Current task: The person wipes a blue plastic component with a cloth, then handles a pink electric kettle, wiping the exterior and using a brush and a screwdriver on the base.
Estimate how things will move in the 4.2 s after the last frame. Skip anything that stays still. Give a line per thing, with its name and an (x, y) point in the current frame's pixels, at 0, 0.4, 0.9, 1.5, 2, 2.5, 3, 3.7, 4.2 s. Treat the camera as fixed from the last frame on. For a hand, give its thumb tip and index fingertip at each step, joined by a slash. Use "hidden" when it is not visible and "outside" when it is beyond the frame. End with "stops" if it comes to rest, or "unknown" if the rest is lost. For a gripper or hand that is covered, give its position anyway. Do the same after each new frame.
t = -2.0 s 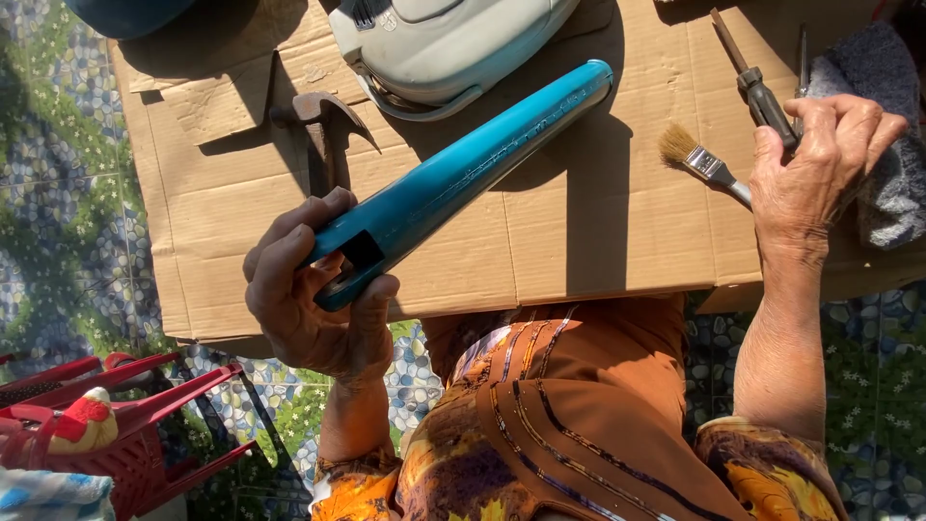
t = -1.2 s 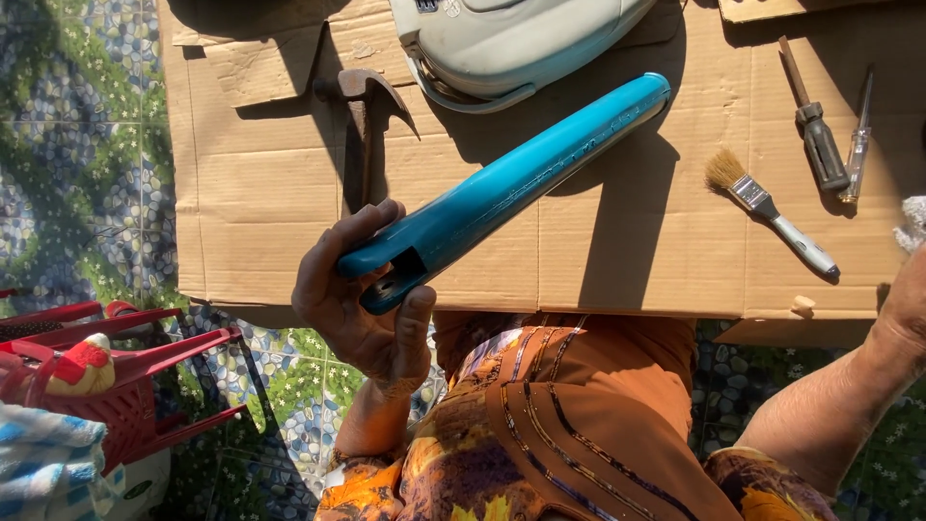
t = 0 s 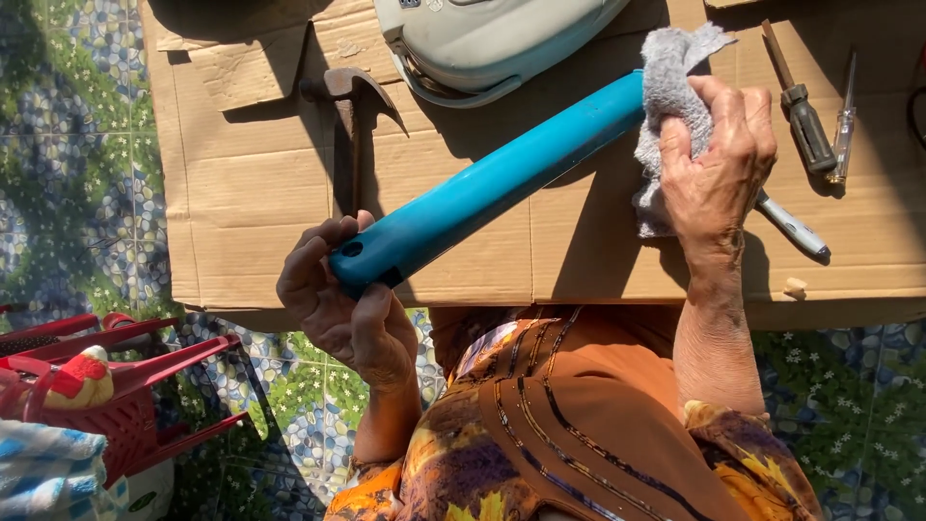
blue plastic tube: (499, 179) (497, 207) (520, 187) (575, 162) (572, 181) (530, 167) (500, 170) (504, 202) (485, 232)
grey cloth: (671, 109) (531, 163) (405, 249) (488, 220) (412, 222) (590, 146) (553, 173) (648, 139) (631, 138)
left hand: (378, 286)/(319, 246) (369, 302)/(318, 252) (359, 322)/(323, 253) (409, 299)/(311, 258) (420, 299)/(305, 243) (344, 196)/(280, 87) (376, 197)/(327, 144) (262, 310)/(294, 182) (223, 340)/(155, 89)
right hand: (669, 125)/(682, 84) (560, 202)/(551, 155) (438, 300)/(424, 251) (548, 245)/(519, 207) (460, 264)/(444, 208) (579, 189)/(587, 114) (563, 189)/(564, 118) (660, 166)/(657, 125) (664, 163)/(636, 119)

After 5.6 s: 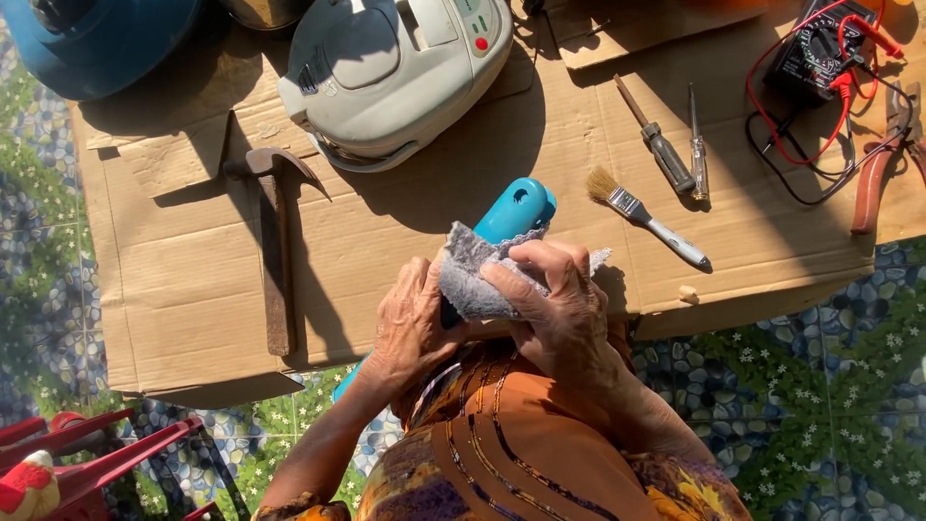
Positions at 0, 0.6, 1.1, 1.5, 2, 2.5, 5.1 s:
blue plastic tube: (499, 224) (455, 276) (447, 303) (445, 294) (453, 297) (454, 292) (413, 271)
grey cloth: (482, 278) (523, 256) (535, 254) (539, 247) (545, 255) (547, 245) (851, 161)
left hand: (471, 321)/(450, 267) (453, 291)/(453, 243) (461, 327)/(452, 237) (454, 313)/(475, 254) (447, 288)/(472, 251) (458, 309)/(481, 251) (421, 318)/(400, 246)
right hand: (507, 286)/(501, 262) (532, 256)/(529, 234) (520, 263)/(536, 233) (528, 257)/(550, 228) (534, 271)/(554, 243) (543, 266)/(561, 238) (919, 127)/(901, 138)

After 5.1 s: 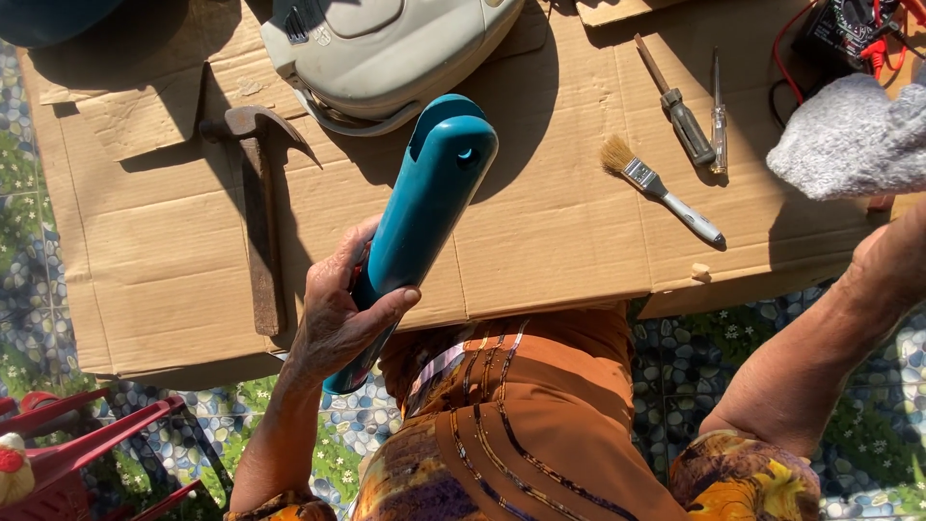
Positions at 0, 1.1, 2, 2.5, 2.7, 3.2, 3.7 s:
blue plastic tube: (405, 246) (385, 234) (368, 248) (512, 255) (570, 222) (613, 206) (335, 167)
grey cloth: (854, 142) (792, 184) (743, 292) (747, 234) (764, 245) (672, 257) (455, 198)
paintbrush: (654, 187) (654, 187) (654, 187) (654, 187) (712, 194) (548, 191) (261, 172)
left hand: (414, 296)/(392, 220) (397, 288)/(360, 223) (403, 294)/(347, 238) (521, 295)/(513, 236) (563, 272)/(566, 201) (610, 234)/(624, 180) (381, 252)/(354, 180)
right hand: (925, 108)/(905, 119) (740, 203)/(760, 162) (766, 290)/(754, 245) (736, 233)/(762, 213) (745, 249)/(765, 243) (655, 258)/(661, 234) (462, 241)/(454, 198)

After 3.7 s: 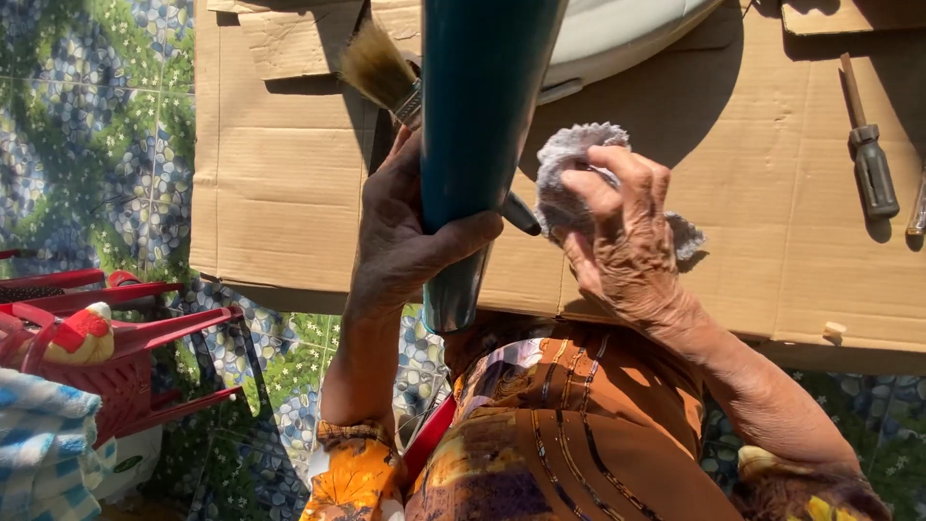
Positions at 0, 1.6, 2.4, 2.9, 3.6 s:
blue plastic tube: (475, 123) (762, 220) (662, 164) (629, 108) (856, 1)
grey cloth: (576, 181) hidden hidden hidden outside
paintbrush: (414, 113) (726, 160) (797, 183) (826, 192) hidden
left hand: (500, 219)/(485, 141) (728, 285)/(747, 196) (666, 216)/(654, 153) (656, 117)/(628, 90) (443, 280)/(429, 258)
right hand: (565, 226)/(569, 180) (758, 259)/(738, 227) unknown

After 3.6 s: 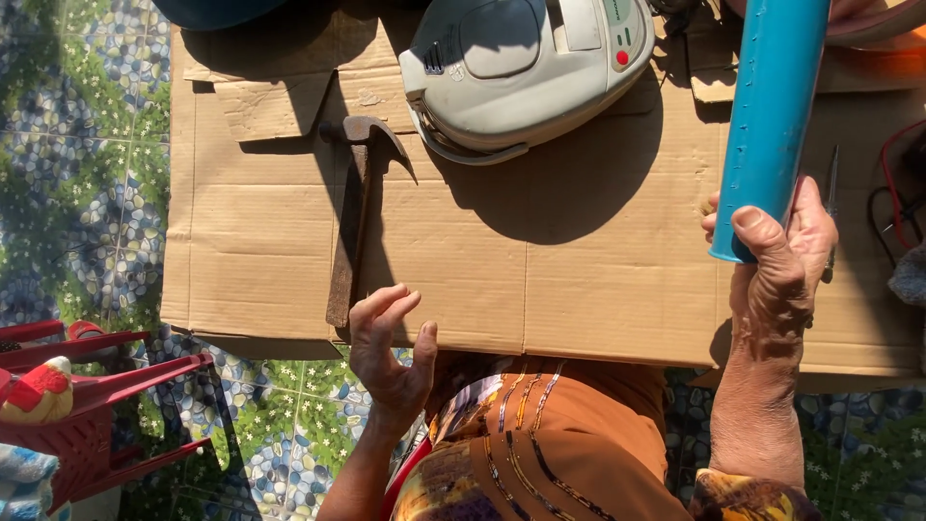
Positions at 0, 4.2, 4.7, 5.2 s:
blue plastic tube: (778, 80) outside outside outside
left hand: (426, 321)/(412, 300) (439, 273)/(438, 258) stops
right hand: (739, 209)/(759, 160) outside outside outside

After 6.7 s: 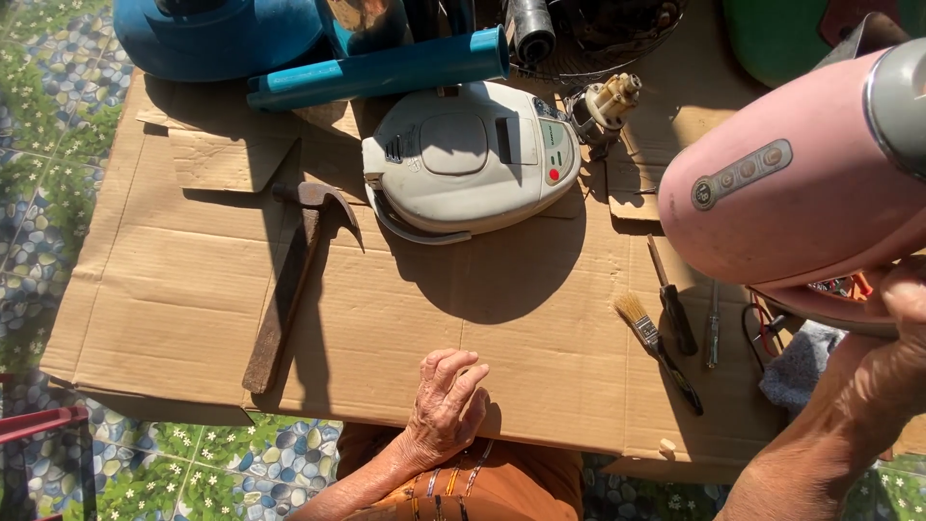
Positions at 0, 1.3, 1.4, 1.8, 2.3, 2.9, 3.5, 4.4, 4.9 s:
pink electric kettle: (803, 174) (414, 326) (414, 321) (416, 316) (424, 313) (416, 327) (433, 324) (446, 323) (445, 324)
orange fan blade: hidden (812, 188) (812, 188) (812, 188) (816, 178) (867, 168) (826, 247) (673, 289) (764, 280)
left hand: (481, 388)/(485, 370) (465, 426)/(485, 421) (463, 423)/(485, 416) (457, 432)/(484, 417) (466, 429)/(488, 411) (457, 432)/(482, 425) (468, 427)/(494, 423) (483, 410)/(499, 419) (484, 409)/(499, 424)
right hand: (874, 277)/(876, 264) (555, 386)/(549, 348) (635, 256)/(645, 245) (717, 205)/(725, 177) (756, 198)/(769, 182) (832, 188)/(830, 170) (841, 337)/(833, 298) (652, 331)/(676, 309) (733, 343)/(772, 309)

